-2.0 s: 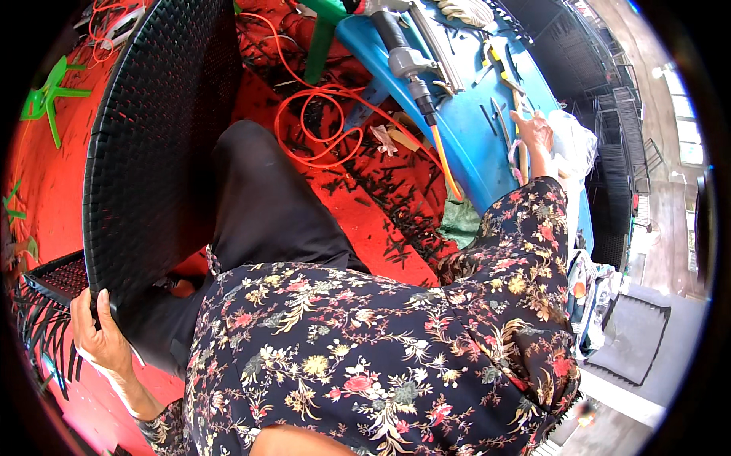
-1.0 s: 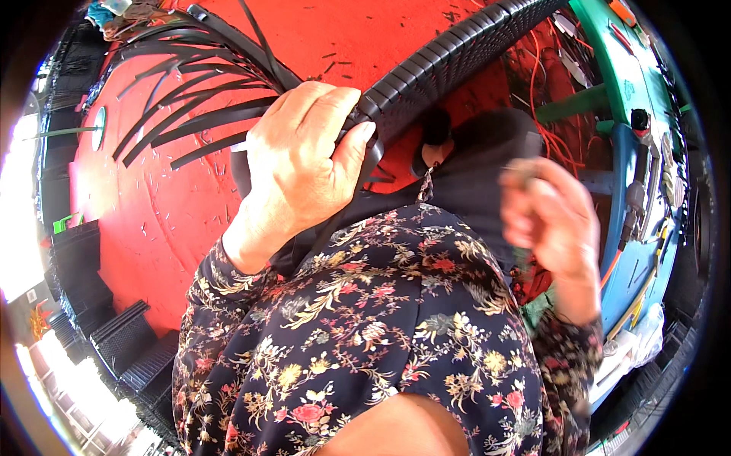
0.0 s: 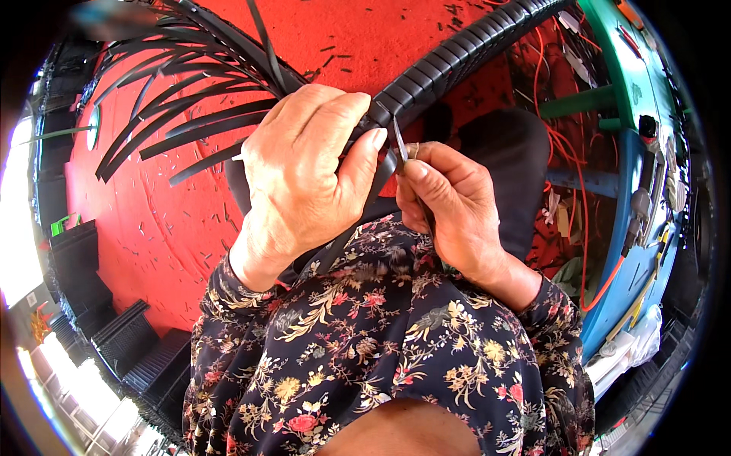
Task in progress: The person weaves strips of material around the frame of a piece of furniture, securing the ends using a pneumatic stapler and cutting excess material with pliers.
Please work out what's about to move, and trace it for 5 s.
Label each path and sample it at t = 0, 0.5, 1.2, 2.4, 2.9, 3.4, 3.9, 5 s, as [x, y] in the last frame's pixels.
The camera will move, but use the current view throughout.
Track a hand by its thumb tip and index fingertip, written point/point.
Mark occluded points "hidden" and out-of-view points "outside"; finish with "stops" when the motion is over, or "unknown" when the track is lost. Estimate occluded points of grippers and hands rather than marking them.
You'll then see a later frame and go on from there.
black woven rattan chair: [405, 89] [401, 99] [421, 119] [424, 112] [420, 113] [419, 117] [429, 100] [432, 98]
pointed metal weaving tool with pink ribbon: [407, 160] [420, 163] [447, 191] [459, 174] [452, 156] [453, 157] [445, 153] [443, 149]
left hand: [370, 127]/[364, 99] [368, 134]/[366, 106] [373, 184]/[386, 127] [393, 145]/[396, 102] [388, 149]/[395, 124] [376, 153]/[387, 128] [366, 143]/[389, 119] [372, 137]/[390, 120]
right hand: [408, 157]/[388, 169] [425, 156]/[409, 176] [450, 174]/[418, 190] [469, 171]/[445, 162] [453, 170]/[440, 160] [460, 160]/[439, 131] [458, 155]/[437, 137] [449, 141]/[425, 132]

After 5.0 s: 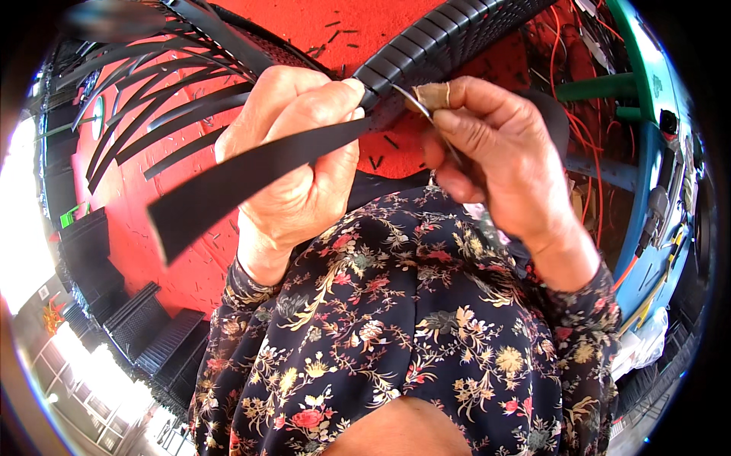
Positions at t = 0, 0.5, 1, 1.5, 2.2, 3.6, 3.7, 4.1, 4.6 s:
black woven rattan chair: [405, 63] [401, 67] [413, 66] [378, 63] [395, 67] [399, 37] [401, 37] [390, 35] [406, 25]
pointed metal weaving tool with pink ribbon: [434, 121] [424, 119] [435, 115] [410, 101] [400, 74] [411, 94] [409, 93] [407, 78] [413, 80]
left hand: [344, 107]/[357, 88] [356, 103]/[351, 67] [368, 115]/[365, 64] [330, 114]/[338, 66] [359, 111]/[367, 68] [341, 89]/[351, 39] [339, 88]/[348, 38] [327, 89]/[338, 38] [331, 79]/[354, 24]
right hand: [431, 109]/[406, 100] [434, 118]/[406, 101] [448, 120]/[426, 95] [435, 104]/[412, 81] [457, 87]/[409, 63] [415, 98]/[402, 71] [413, 95]/[403, 69] [411, 74]/[388, 64] [419, 81]/[402, 57]

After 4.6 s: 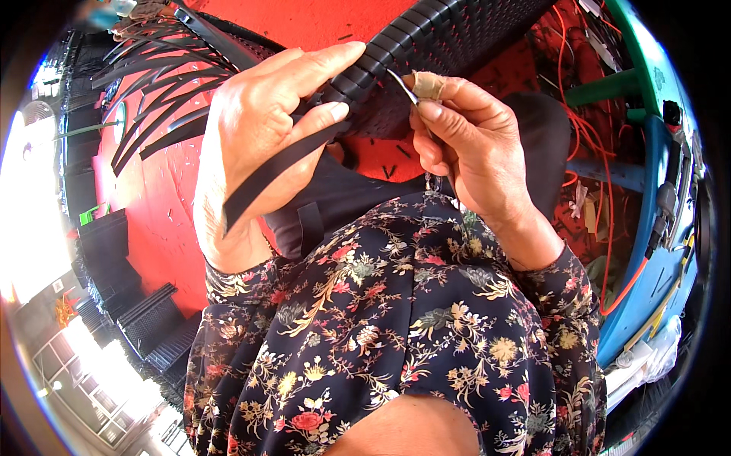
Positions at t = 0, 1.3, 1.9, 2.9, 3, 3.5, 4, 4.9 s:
black woven rattan chair: [405, 51] [399, 41] [424, 50] [405, 57] [396, 58] [382, 55] [382, 51] [388, 47]
pointed metal weaving tool with pink ribbon: [416, 103] [400, 87] [437, 126] [418, 137] [413, 137] [420, 142] [428, 138] [427, 139]
left hand: [340, 105]/[358, 52] [316, 110]/[341, 52] [367, 61]/[344, 33] [384, 21]/[339, 25] [361, 23]/[327, 26] [309, 58]/[286, 63] [301, 41]/[280, 66] [305, 45]/[266, 60]
right hand: [421, 103]/[405, 81] [404, 87]/[382, 73] [441, 125]/[429, 111] [419, 134]/[409, 124] [415, 134]/[405, 124] [420, 132]/[411, 122] stops

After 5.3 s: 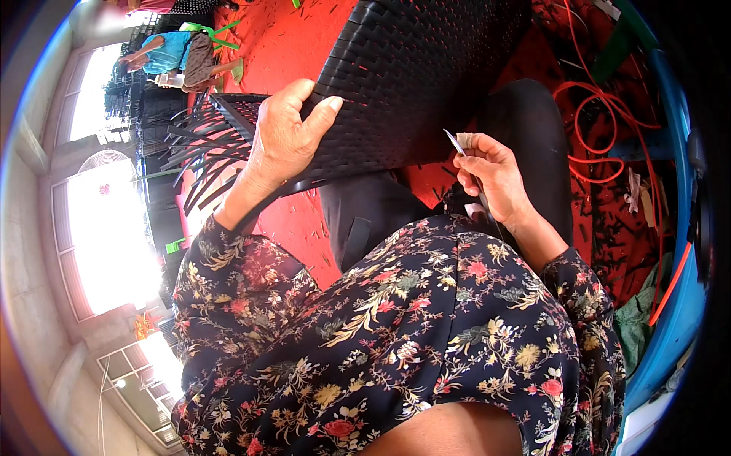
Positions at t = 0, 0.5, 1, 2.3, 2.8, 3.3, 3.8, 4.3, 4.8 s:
left hand: [340, 100]/[311, 112] [340, 92]/[313, 108] [340, 89]/[309, 99] [353, 64]/[326, 70] [352, 55]/[333, 60] [362, 45]/[337, 54] [368, 36]/[334, 46] [363, 38]/[338, 43] [360, 31]/[334, 37]

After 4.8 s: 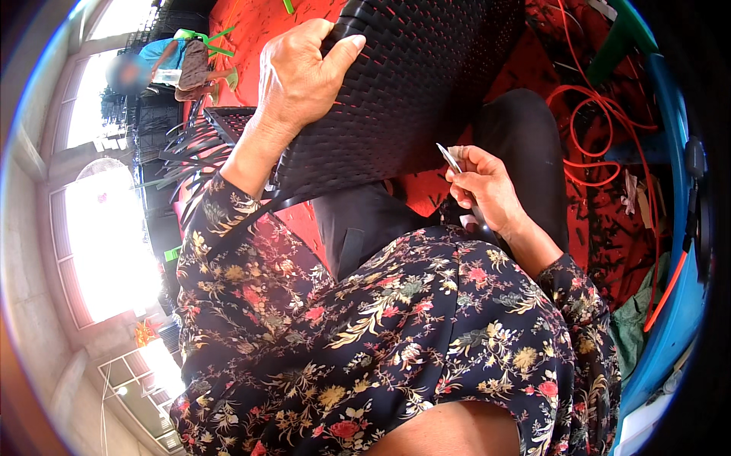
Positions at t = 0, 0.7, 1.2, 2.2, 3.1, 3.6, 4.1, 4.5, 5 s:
black woven rattan chair: [400, 91] [401, 89] [404, 87] [397, 90] [397, 96] [394, 95] [399, 97] [398, 98] [392, 104]
left hand: [359, 41]/[333, 47] [367, 32]/[331, 36] [360, 37]/[346, 43] [329, 86]/[337, 96] [319, 83]/[318, 75] [321, 85]/[327, 81] [324, 85]/[343, 82] [319, 84]/[340, 79] [327, 90]/[338, 85]

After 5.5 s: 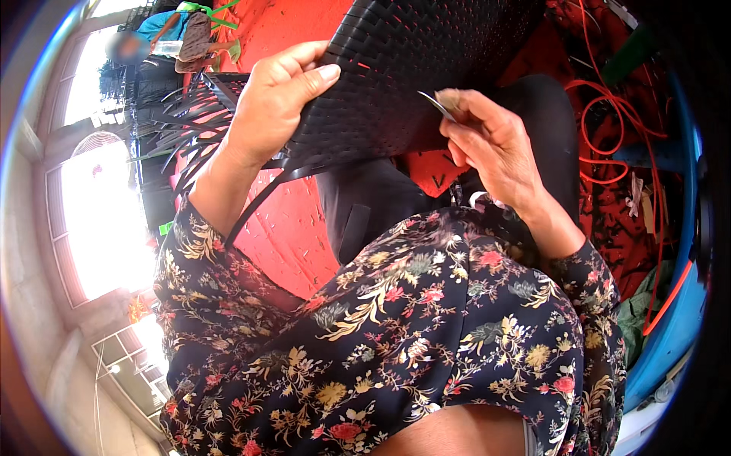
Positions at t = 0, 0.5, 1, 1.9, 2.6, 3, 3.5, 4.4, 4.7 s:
black woven rattan chair: [405, 74] [392, 73] [411, 74] [411, 74] [411, 74] [411, 74] [411, 74] [427, 50] [435, 50]
pointed metal weaving tool with pink ribbon: [449, 116] [411, 91] [582, 163] hidden hidden hidden hidden [685, 320] hidden
left hand: [335, 64]/[354, 51] [337, 59]/[330, 62] [269, 43]/[294, 29] [280, 363]/[312, 279] [228, 393]/[205, 326] [382, 220]/[377, 183] [359, 201]/[350, 187] [304, 129]/[305, 109] [302, 126]/[302, 116]
right hand: [451, 127]/[434, 107] [411, 101]/[395, 75] [572, 138]/[564, 112] unknown

